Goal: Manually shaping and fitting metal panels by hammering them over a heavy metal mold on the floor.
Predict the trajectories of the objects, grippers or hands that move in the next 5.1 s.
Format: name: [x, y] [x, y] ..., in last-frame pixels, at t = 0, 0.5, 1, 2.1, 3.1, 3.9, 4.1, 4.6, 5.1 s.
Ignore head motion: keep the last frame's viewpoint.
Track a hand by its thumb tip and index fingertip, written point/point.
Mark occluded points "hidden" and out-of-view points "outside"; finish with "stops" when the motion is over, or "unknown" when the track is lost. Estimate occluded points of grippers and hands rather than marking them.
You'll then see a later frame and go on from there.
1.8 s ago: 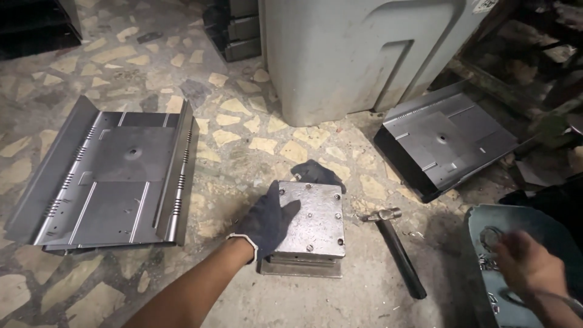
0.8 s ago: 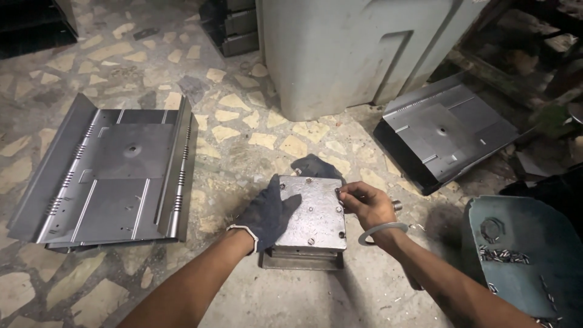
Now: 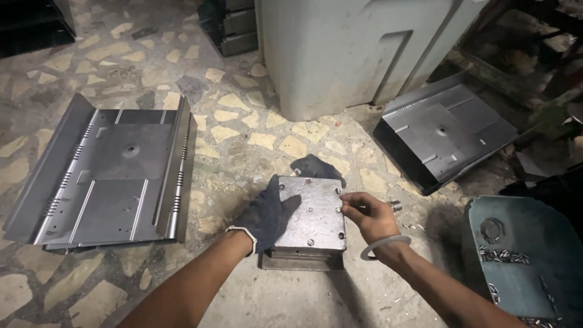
left hand: [298, 198]/[272, 175] [298, 198]/[271, 175] [298, 198]/[272, 174] [298, 199]/[271, 176] [298, 202]/[272, 181] [297, 201]/[273, 182] [299, 200]/[274, 181] [296, 203]/[277, 195] [293, 210]/[277, 199]
right hand: [344, 208]/[342, 201] [344, 196]/[344, 187] [351, 189]/[343, 179] [344, 198]/[341, 190] [345, 238]/[343, 233] [343, 236]/[343, 230] [351, 232]/[354, 217] [463, 170]/[458, 155] [413, 153]/[419, 142]

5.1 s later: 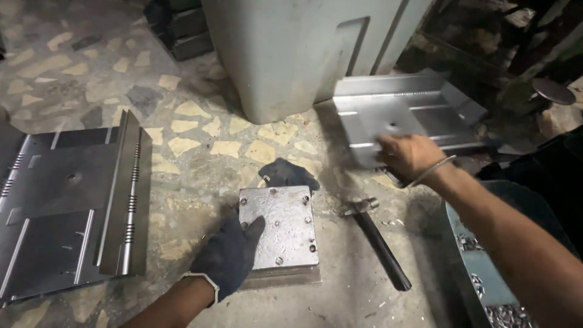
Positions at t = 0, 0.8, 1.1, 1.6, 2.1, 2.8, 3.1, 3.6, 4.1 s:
gray sheet metal panel with folded vented sides: [399, 123] [371, 138] [313, 98] [262, 159] [256, 197] [249, 193] stops
left hand: [256, 230]/[241, 217] [276, 213]/[259, 213] [243, 183]/[235, 158] [189, 173]/[218, 166] [208, 195]/[222, 208] [216, 216]/[220, 229] stops
right hand: [380, 154]/[385, 141] [374, 106]/[398, 108] [390, 55]/[416, 66] [363, 124]/[352, 138] [337, 188]/[324, 199] [321, 226]/[317, 204] stops

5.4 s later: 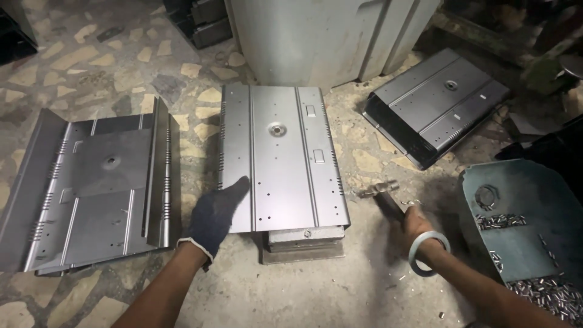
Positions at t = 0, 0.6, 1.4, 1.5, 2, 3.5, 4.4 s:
gray sheet metal panel with folded vented sides: [281, 155] [274, 152] [274, 149] [274, 151] [276, 153] [275, 159] [273, 96]
hammer with black handle: [394, 210] [376, 217] [368, 200] [368, 198] [364, 190] [390, 226] [390, 226]
left hand: [238, 187]/[245, 181] [229, 190]/[240, 179] [235, 180]/[234, 189] [234, 182]/[237, 183] [235, 187]/[240, 180] [233, 185]/[234, 181] [225, 74]/[227, 72]
right hand: [395, 222]/[408, 218] [373, 242]/[387, 253] [448, 189]/[440, 195] [479, 197]/[472, 189] [362, 217]/[380, 225] [493, 219]/[495, 215] unknown

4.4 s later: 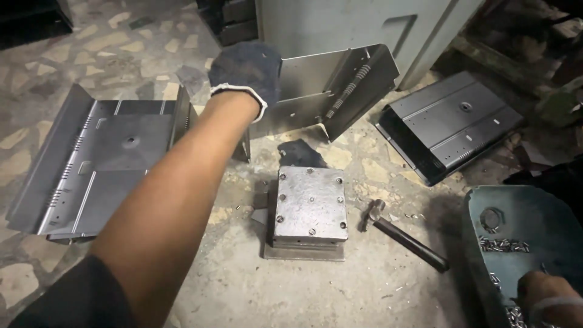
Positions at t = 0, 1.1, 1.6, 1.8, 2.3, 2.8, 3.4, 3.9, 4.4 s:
gray sheet metal panel with folded vented sides: [305, 96] [312, 97] [316, 98] [316, 98] [316, 100] [319, 100] [322, 102] [323, 152] [313, 161]
left hand: [265, 70]/[265, 68] [271, 80]/[275, 77] [276, 81]/[278, 77] [277, 81]/[278, 78] [274, 82]/[278, 80] [277, 87]/[282, 84] [291, 94]/[286, 87] [309, 172]/[301, 153] [267, 166]/[269, 187]

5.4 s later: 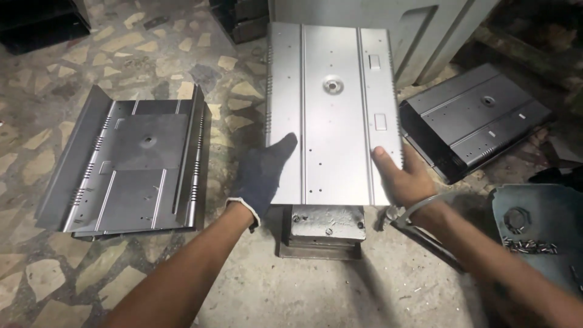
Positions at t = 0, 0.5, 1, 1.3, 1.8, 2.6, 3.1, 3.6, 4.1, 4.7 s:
gray sheet metal panel with folded vented sides: [333, 114] [325, 146] [325, 148] [324, 149] [326, 150] [326, 150] [325, 151] [326, 155] stops
hammer with black handle: [419, 237] hidden hidden hidden hidden hidden hidden hidden [414, 227] [337, 236]
left hand: [283, 155]/[292, 144] [288, 172]/[286, 179] [287, 174]/[289, 178] [287, 172]/[288, 179] [289, 172]/[290, 186] [288, 173]/[290, 179] [289, 172]/[291, 178] [282, 179]/[292, 171] [275, 185]/[291, 171] [274, 189]/[291, 171]
right hand: [376, 153]/[384, 143] [360, 183]/[377, 173] [359, 183]/[375, 175] [361, 185]/[376, 177] [362, 186]/[378, 179] [362, 185]/[377, 181] [363, 185]/[378, 181] [390, 187]/[389, 190] [410, 224]/[417, 232] [341, 256]/[360, 265]

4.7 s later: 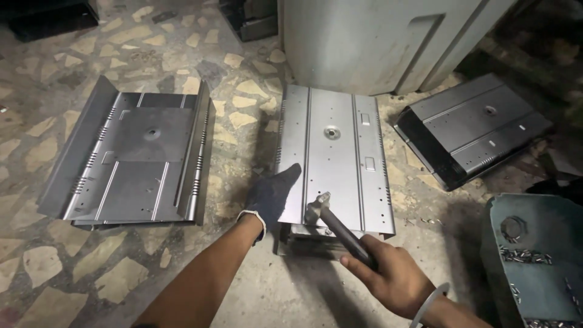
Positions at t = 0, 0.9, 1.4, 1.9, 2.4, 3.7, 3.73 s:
hammer with black handle: [343, 233] [506, 163] [437, 178] [373, 193] [353, 185] [363, 163] [373, 148]
left hand: [280, 185]/[298, 168] [289, 173]/[293, 166] [289, 173]/[293, 164] [294, 167]/[292, 175] [295, 168]/[294, 176] [288, 161]/[282, 168] [288, 160]/[283, 168]
right hand: [345, 252]/[362, 262] [399, 219]/[403, 208] [380, 216]/[389, 216] [355, 227]/[379, 230] [346, 210]/[365, 217] [357, 197]/[374, 198] [359, 190]/[377, 194]

